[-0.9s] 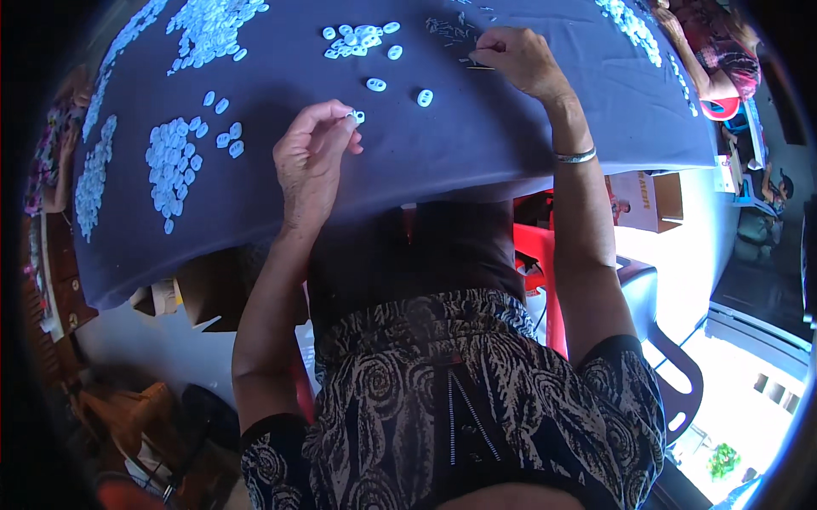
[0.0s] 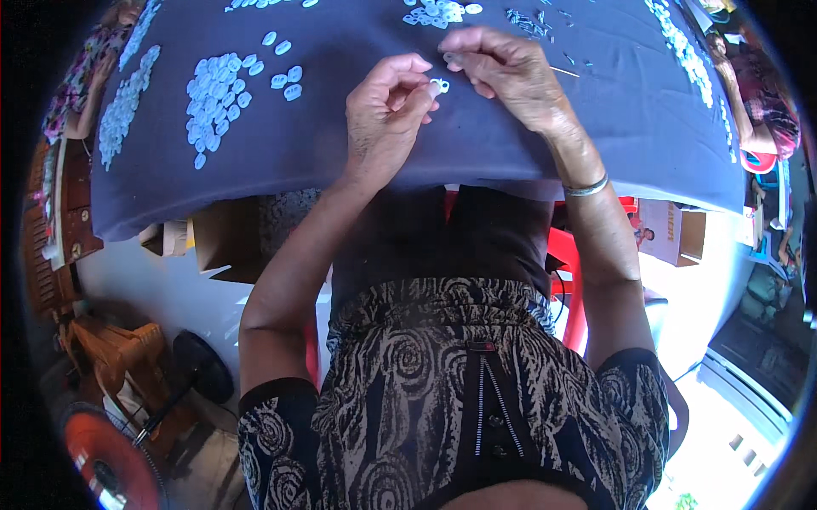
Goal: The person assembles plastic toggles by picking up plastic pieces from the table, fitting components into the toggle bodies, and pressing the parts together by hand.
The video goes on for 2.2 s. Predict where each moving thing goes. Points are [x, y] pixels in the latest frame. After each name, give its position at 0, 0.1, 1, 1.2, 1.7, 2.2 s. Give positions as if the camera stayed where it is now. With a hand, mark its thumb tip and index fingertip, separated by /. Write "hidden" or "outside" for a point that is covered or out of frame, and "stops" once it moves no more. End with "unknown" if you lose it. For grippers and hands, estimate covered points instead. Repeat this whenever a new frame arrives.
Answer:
small dark metal spring: [446, 57] [436, 67] [441, 77] [439, 79] [430, 82] [441, 77]
right hand: [463, 58]/[450, 55] [450, 64]/[440, 61] [447, 69]/[440, 70] [444, 71]/[437, 72] [435, 76]/[435, 77] [457, 54]/[449, 56]

